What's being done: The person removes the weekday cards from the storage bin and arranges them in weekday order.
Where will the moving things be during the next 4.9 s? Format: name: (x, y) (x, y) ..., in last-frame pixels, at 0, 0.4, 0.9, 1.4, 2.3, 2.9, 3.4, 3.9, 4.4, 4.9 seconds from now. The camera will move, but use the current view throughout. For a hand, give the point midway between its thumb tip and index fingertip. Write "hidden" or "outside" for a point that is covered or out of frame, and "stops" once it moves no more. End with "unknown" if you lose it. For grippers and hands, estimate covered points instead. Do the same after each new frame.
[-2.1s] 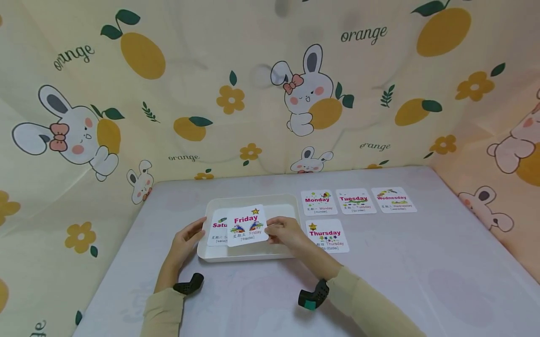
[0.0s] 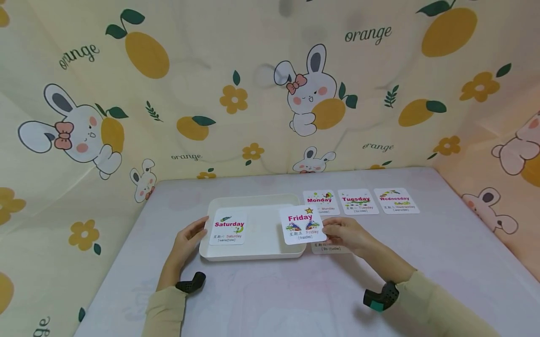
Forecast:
Friday flashcard: (302, 225) (314, 224) (328, 222) (342, 223) (364, 228) (372, 232) stops
right hand: (326, 227) (336, 227) (350, 226) (364, 227) (387, 232) (396, 237) (396, 239) (397, 239) (393, 237) (376, 235)

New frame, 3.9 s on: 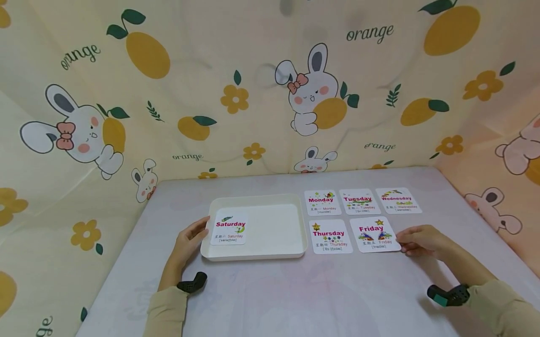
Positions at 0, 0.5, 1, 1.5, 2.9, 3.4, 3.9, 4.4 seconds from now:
right hand: (400, 239) (395, 237) (378, 236) (354, 235) (305, 231) (286, 226) (270, 231) (260, 226)

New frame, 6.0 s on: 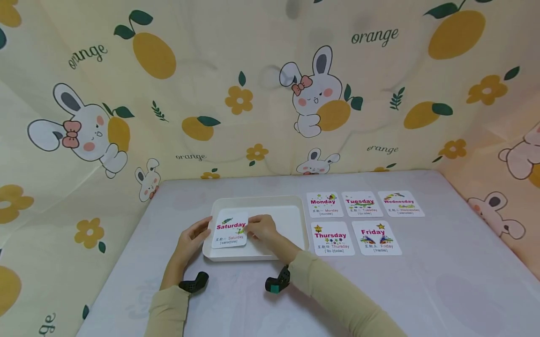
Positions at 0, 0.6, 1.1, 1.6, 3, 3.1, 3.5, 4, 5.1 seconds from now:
Saturday flashcard: (230, 229) (231, 228) (233, 229) (234, 229) (245, 228) (247, 228) (256, 228) (267, 230) (295, 228)
right hand: (251, 225) (251, 227) (251, 227) (252, 226) (267, 227) (269, 227) (278, 226) (290, 226) (317, 225)

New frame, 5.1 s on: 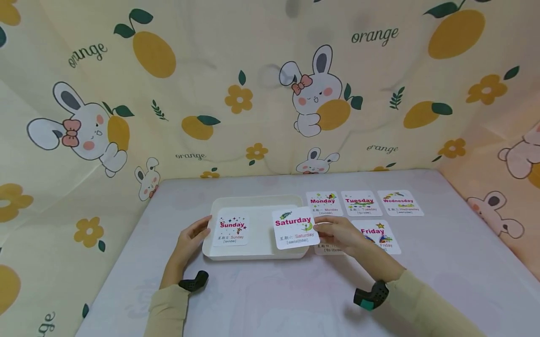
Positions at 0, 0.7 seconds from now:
Saturday flashcard: (294, 227) (321, 225)
right hand: (317, 224) (340, 222)

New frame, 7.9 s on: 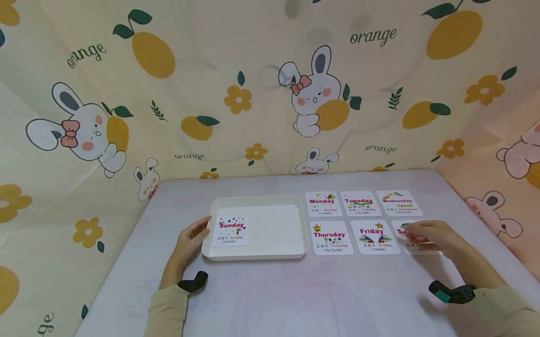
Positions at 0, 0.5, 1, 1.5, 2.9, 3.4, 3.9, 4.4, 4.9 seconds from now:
right hand: (410, 229) (378, 232) (356, 233) (341, 228) (288, 227) (276, 222) (267, 220) (261, 217) (256, 217)

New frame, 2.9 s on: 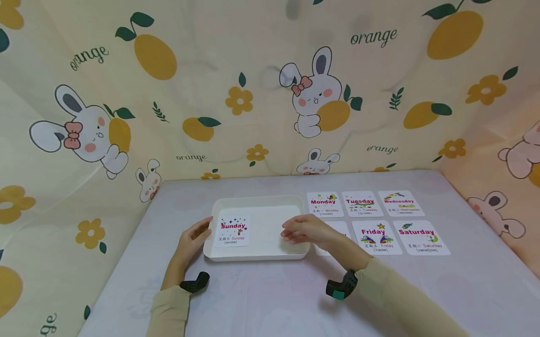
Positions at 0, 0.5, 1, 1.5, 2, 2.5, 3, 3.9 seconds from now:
right hand: (289, 228) (277, 223) (268, 220) (263, 218) (257, 218) (256, 218) (250, 219) (249, 222)

